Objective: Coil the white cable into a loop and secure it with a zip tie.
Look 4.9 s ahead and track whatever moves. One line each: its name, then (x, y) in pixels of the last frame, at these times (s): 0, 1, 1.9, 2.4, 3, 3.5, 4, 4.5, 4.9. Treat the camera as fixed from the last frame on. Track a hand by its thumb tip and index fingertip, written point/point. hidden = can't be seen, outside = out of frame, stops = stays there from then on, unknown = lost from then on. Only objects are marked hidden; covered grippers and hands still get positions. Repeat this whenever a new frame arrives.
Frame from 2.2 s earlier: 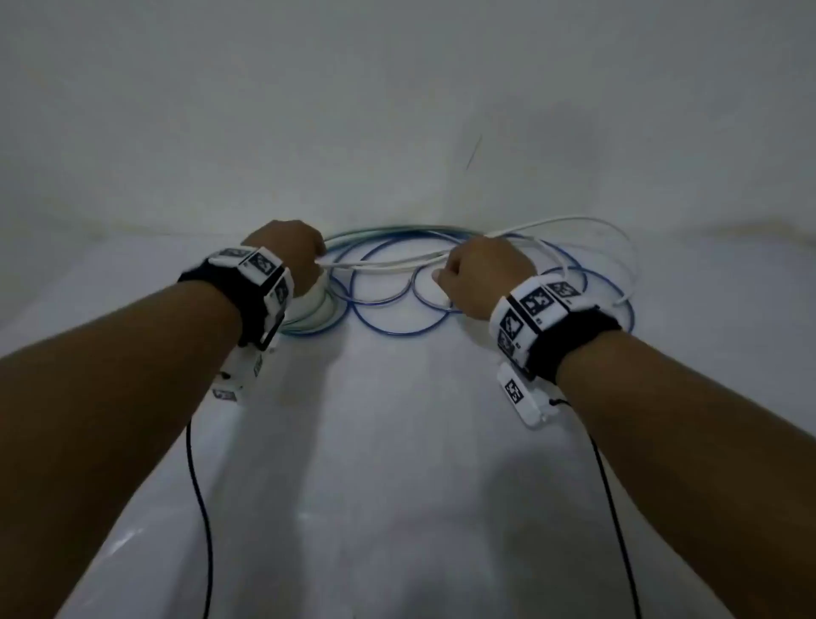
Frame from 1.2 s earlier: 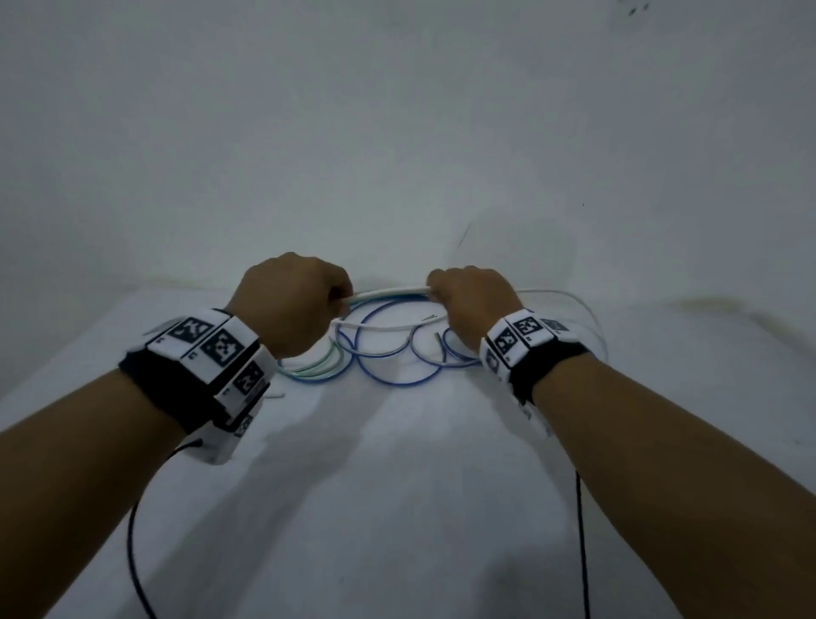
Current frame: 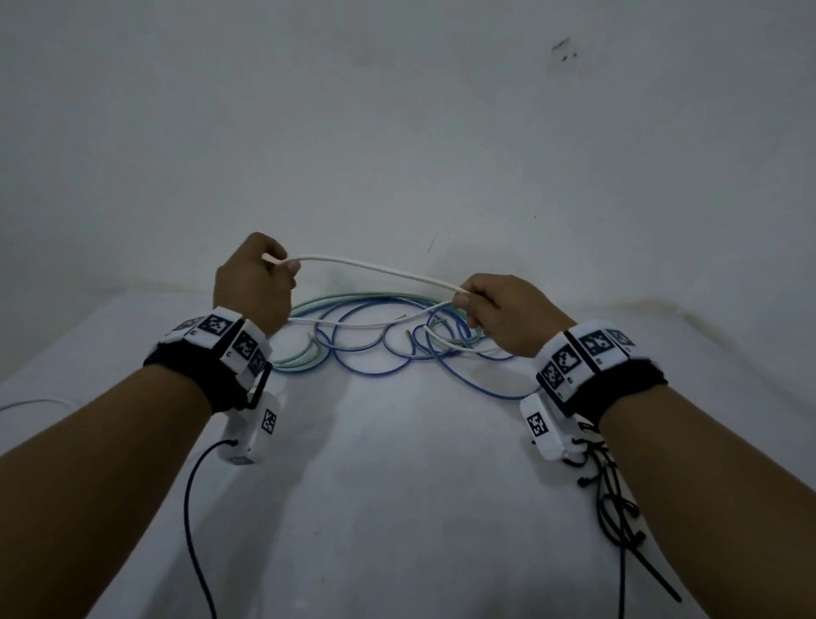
white cable: (376, 268) (412, 334) (421, 312) (398, 371) (393, 344) (434, 331) (395, 362) (389, 342) (431, 338)
left hand: (291, 257)/(287, 259) (408, 361)/(418, 362) (334, 356)/(373, 332) (400, 377)/(400, 362) (352, 323)/(367, 314) (394, 378)/(413, 357) (391, 361)/(391, 350) (364, 331)/(379, 322) (352, 378)/(382, 360)
right hand: (460, 293)/(467, 317) (415, 343)/(408, 362) (457, 306)/(439, 313) (404, 338)/(404, 359) (414, 330)/(398, 346) (458, 289)/(440, 295) (405, 344)/(402, 369) (406, 346)/(386, 368) (452, 313)/(432, 320)

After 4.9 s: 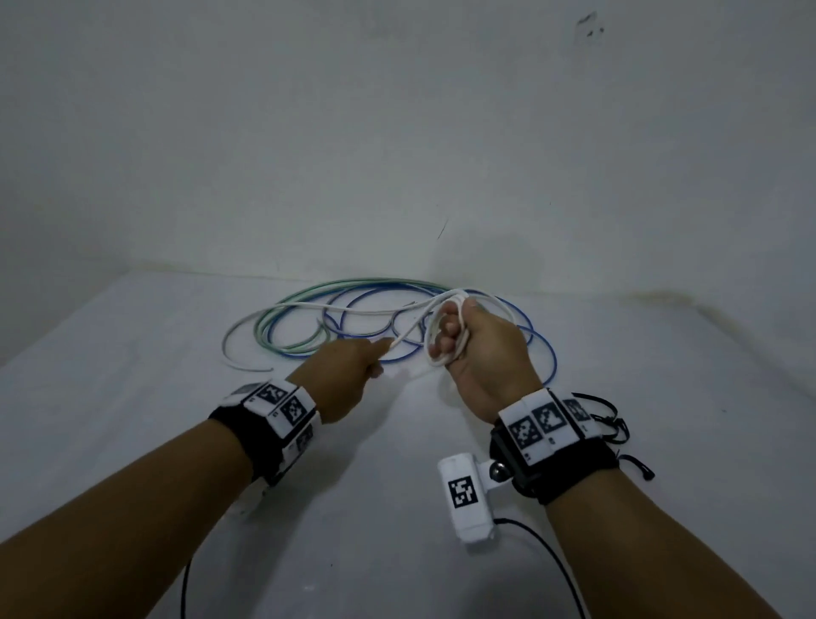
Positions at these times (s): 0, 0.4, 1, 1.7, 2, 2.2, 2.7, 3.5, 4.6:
white cable: (444, 325) (441, 344) (416, 377) (412, 386) (431, 384) (456, 394) (478, 402) (464, 405) (427, 384)
black zip tie: hidden hidden hidden hidden hidden hidden (594, 421) (503, 370) (442, 360)
left hand: (361, 364)/(392, 346) (407, 401)/(429, 399) (414, 360)/(407, 333) (412, 322)/(419, 334) (433, 321)/(427, 354) (461, 331)/(449, 367) (480, 337)/(466, 370) (470, 338)/(461, 368) (426, 320)/(429, 337)
right hand: (466, 300)/(445, 307) (442, 324)/(425, 333) (411, 341)/(395, 376) (437, 332)/(407, 364) (448, 358)/(434, 374) (464, 369)/(454, 388) (607, 413)/(646, 426) (518, 340)/(518, 349) (450, 350)/(437, 338)

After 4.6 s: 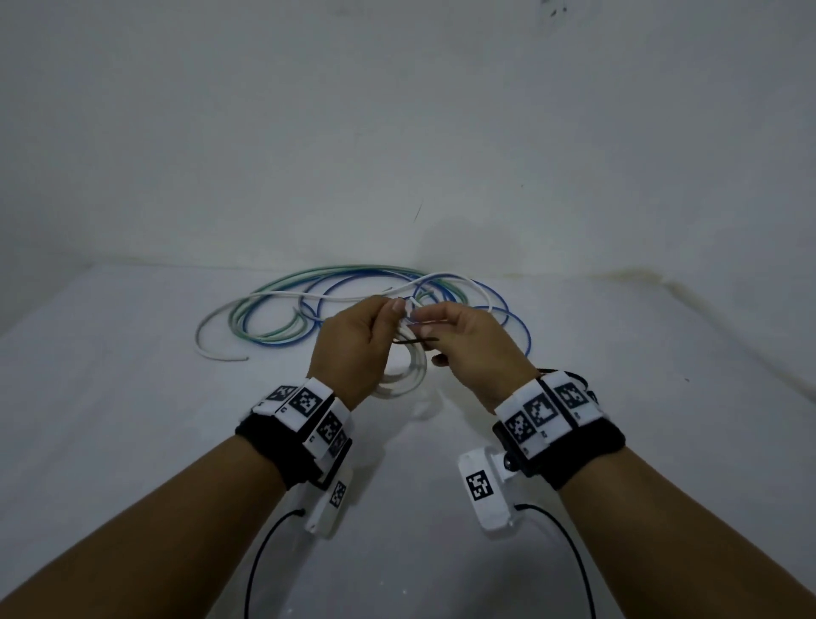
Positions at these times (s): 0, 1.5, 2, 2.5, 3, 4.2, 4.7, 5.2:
white cable: (400, 362) (357, 363) (362, 353) (362, 366) (361, 369) (362, 388) (351, 374) (363, 376)
black zip tie: (416, 340) (379, 318) (376, 335) (367, 341) (366, 343) (379, 344) (371, 327) (401, 313)
left hand: (398, 299)/(402, 317) (345, 302)/(350, 329) (348, 283)/(356, 318) (355, 291)/(360, 330) (356, 294)/(359, 334) (371, 318)/(366, 355) (364, 315)/(374, 317) (380, 338)/(383, 342)
right hand: (423, 329)/(410, 317) (389, 314)/(370, 314) (395, 322)/(400, 323) (380, 338)/(389, 338) (379, 338)/(384, 340) (393, 317)/(397, 321) (399, 296)/(397, 300) (427, 285)/(420, 290)

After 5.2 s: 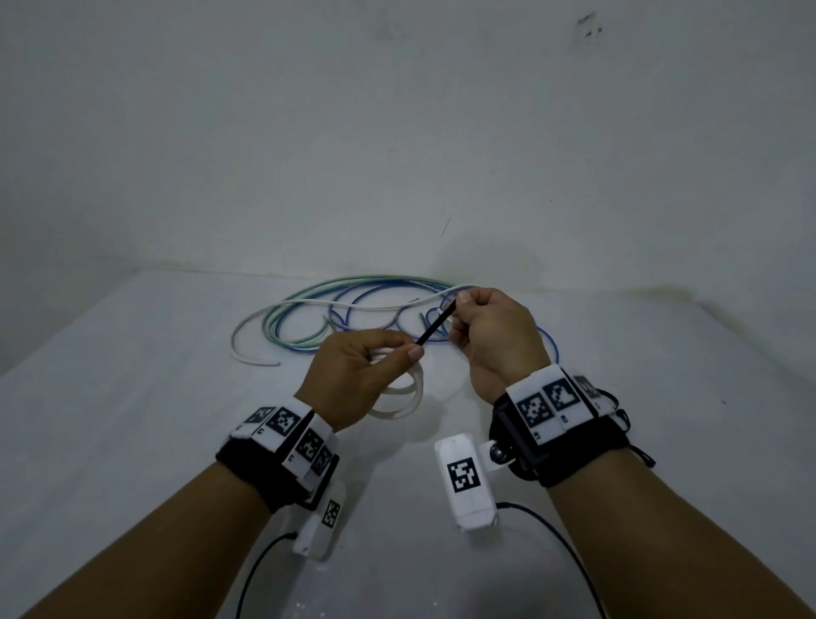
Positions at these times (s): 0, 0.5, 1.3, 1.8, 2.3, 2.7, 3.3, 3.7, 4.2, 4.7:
white cable: (396, 384) (404, 346) (492, 325) (588, 309) (591, 296) stops
white cable: (389, 308) (389, 308) (389, 308) (389, 308) (389, 308) (389, 308) (396, 280) (370, 284) (365, 241) (375, 232)
black zip tie: (435, 324) (433, 309) (530, 305) (598, 299) stops
left hand: (415, 348)/(417, 352) (397, 322)/(409, 320) (464, 338)/(458, 317) (510, 348)/(505, 325) (506, 357)/(508, 331) (514, 338)/(511, 318) (338, 301)/(345, 286) (321, 304)/(323, 311) (328, 254)/(337, 259) (299, 288)/(296, 262)
right hand: (460, 297)/(454, 301) (481, 272)/(483, 270) (519, 337)/(512, 330) (608, 313)/(605, 323) (608, 301)/(610, 310) (618, 281)/(620, 273) (441, 287)/(440, 299) (401, 290)/(393, 291) (424, 276)/(409, 270) (452, 230)/(457, 240)

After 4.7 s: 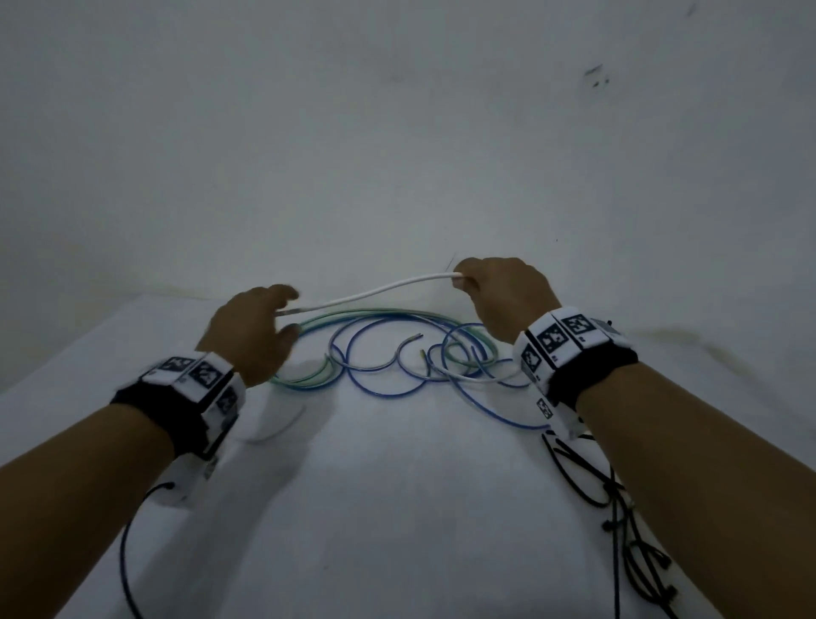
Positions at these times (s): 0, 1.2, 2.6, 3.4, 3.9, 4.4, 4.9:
white cable: (383, 288) (412, 290) (420, 385) (434, 324) (413, 360) (397, 368) (443, 335)
left hand: (298, 327)/(297, 299) (377, 297)/(388, 300) (406, 372)/(405, 368) (351, 379)/(377, 368) (410, 403)/(410, 381) (381, 358)/(383, 361) (318, 384)/(366, 353)
right hand: (458, 273)/(463, 282) (452, 305)/(439, 332) (426, 371)/(402, 396) (468, 337)/(448, 330) (417, 362)/(412, 373) (405, 380)/(394, 409) (482, 316)/(458, 330)

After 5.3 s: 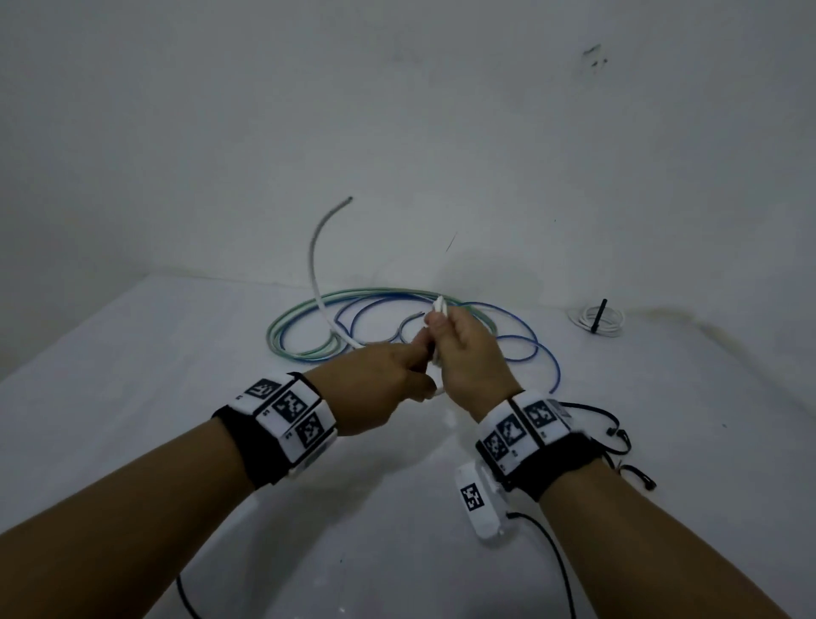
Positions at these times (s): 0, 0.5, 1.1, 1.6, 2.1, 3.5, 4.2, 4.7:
white cable: (440, 329) (413, 371) (433, 344) (443, 351) (426, 381) (437, 371) (486, 394) (467, 385)
black zip tie: (594, 408) (594, 408) (594, 408) (594, 408) (594, 408) (594, 408) (594, 408) (550, 386)
left hand: (403, 393)/(431, 389) (404, 350)/(391, 347) (339, 350)/(381, 324) (407, 389)/(423, 397) (408, 360)/(422, 339) (438, 323)/(435, 341) (492, 345)/(490, 363) (477, 336)/(475, 353)
right hand: (437, 311)/(429, 337) (413, 342)/(399, 379) (457, 314)/(442, 329) (440, 337)/(426, 345) (429, 326)/(410, 375) (439, 375)/(439, 388) (619, 435)/(602, 421) (574, 380)/(562, 378)

